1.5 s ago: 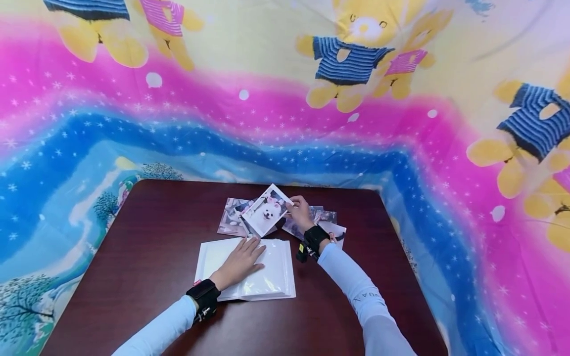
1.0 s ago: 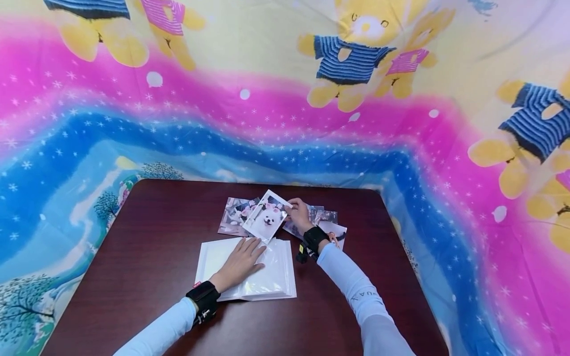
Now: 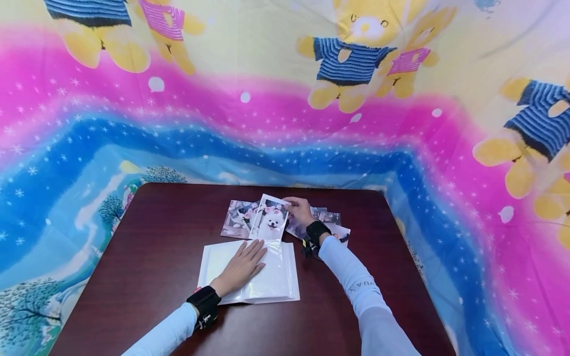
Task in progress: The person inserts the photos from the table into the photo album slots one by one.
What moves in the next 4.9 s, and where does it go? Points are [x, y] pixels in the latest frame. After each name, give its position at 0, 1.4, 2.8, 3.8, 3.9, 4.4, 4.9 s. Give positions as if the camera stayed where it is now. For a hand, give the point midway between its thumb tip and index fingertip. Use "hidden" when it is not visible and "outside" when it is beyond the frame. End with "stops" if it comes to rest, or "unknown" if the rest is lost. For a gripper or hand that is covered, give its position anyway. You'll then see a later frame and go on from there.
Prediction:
white-bordered puppy photo: [270, 220] [266, 228] [265, 245] [265, 260] [265, 261] stops
left hand: [265, 258] [272, 279] [275, 289] [275, 288] [275, 288] [275, 288] [275, 279]
right hand: [284, 204] [277, 206] [272, 224] [271, 235] [271, 236] [272, 241] [271, 236]

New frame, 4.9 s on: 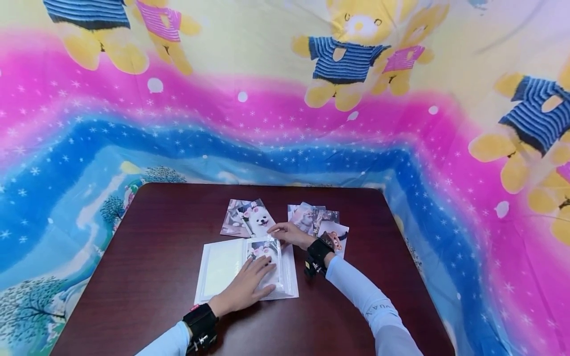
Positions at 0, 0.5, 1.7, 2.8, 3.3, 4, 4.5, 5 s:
white puppy photo with pink ears: [258, 220] [258, 220] [258, 220] [259, 219] [265, 214] [267, 233] [263, 244] [262, 247]
left hand: [274, 276] [232, 235] [216, 258] [265, 277] [266, 274] [247, 242] [247, 248] [247, 249]
right hand: [270, 234] [241, 249] [272, 250] [271, 228] [279, 222] [281, 249] [277, 260] [277, 240]

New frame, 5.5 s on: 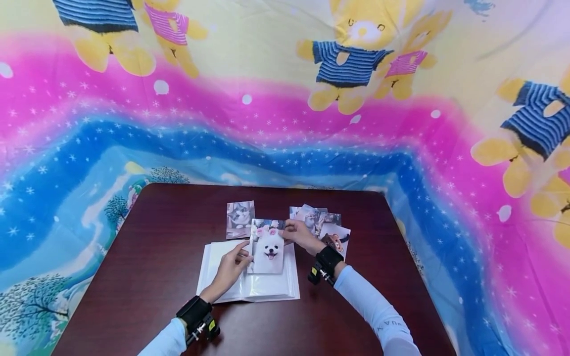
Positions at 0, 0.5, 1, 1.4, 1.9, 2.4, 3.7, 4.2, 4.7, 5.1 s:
white puppy photo with pink ears: [266, 246] [275, 218] [269, 217] [266, 213] [265, 216] [269, 220] [269, 220] [267, 223] [267, 224] [265, 231]
left hand: [251, 251] [256, 256] [260, 259] [259, 259] [260, 258] [260, 258] [260, 256] [260, 257] [271, 279] [273, 286]
right hand: [282, 233] [291, 210] [285, 210] [281, 206] [281, 209] [283, 210] [280, 205] [274, 205] [277, 205] [275, 212]

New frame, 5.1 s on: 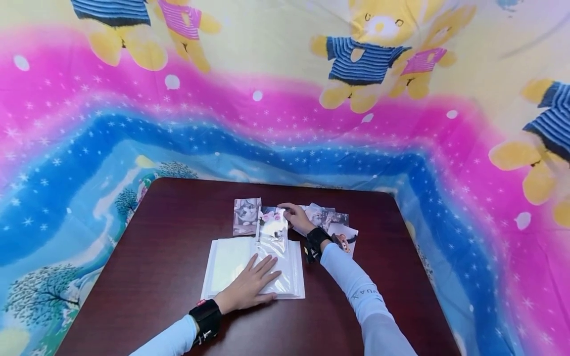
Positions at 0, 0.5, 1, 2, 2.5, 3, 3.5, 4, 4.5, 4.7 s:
white puppy photo with pink ears: [273, 229] [273, 236] [272, 244] [272, 259] [272, 263] [268, 259] hidden hidden hidden hidden
left hand: [279, 285] [279, 285] [279, 283] [277, 281] [277, 281] [270, 251] [237, 236] [216, 244] [218, 254] [220, 254]
right hand: [282, 210] [282, 216] [279, 222] [277, 238] [279, 240] [276, 230] [245, 247] [238, 259] [241, 259] [249, 256]

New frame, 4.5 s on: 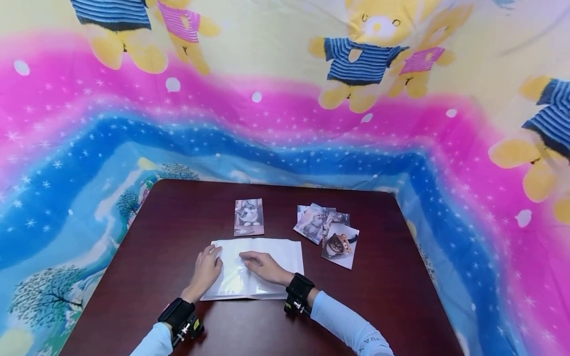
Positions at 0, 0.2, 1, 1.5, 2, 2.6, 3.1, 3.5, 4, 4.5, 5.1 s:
gray and white cat photo: [248, 217] [248, 217] [248, 217] [250, 217] [252, 217] [252, 213] [267, 232] [266, 243] [265, 251] [275, 232] [280, 216]
left hand: [219, 254] [221, 254] [240, 229] [241, 225] [240, 223] [240, 219] [252, 238] [252, 239] [252, 243] [254, 248] [273, 261]
right hand: [242, 259] [250, 256] [285, 257] [285, 259] [285, 260] [284, 258] [279, 237] [279, 249] [281, 234] [291, 215] [298, 205]

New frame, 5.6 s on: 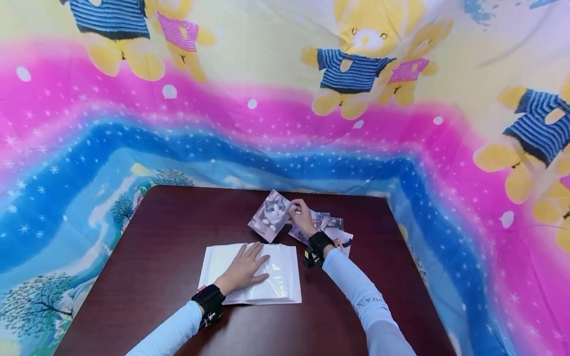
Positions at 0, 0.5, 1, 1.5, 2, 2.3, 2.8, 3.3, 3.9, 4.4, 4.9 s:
gray and white cat photo: [271, 217] [272, 215] [273, 214] [273, 221] [270, 222] [271, 223] [270, 225] [267, 222] [266, 229] [265, 231] [266, 240]
left hand: [269, 266] [269, 267] [268, 267] [268, 266] [268, 265] [267, 265] [268, 265] [268, 263] [268, 264] [271, 283] [270, 288]
right hand: [290, 207] [291, 208] [292, 207] [289, 210] [284, 206] [285, 216] [281, 221] [277, 215] [275, 219] [275, 210] [275, 218]

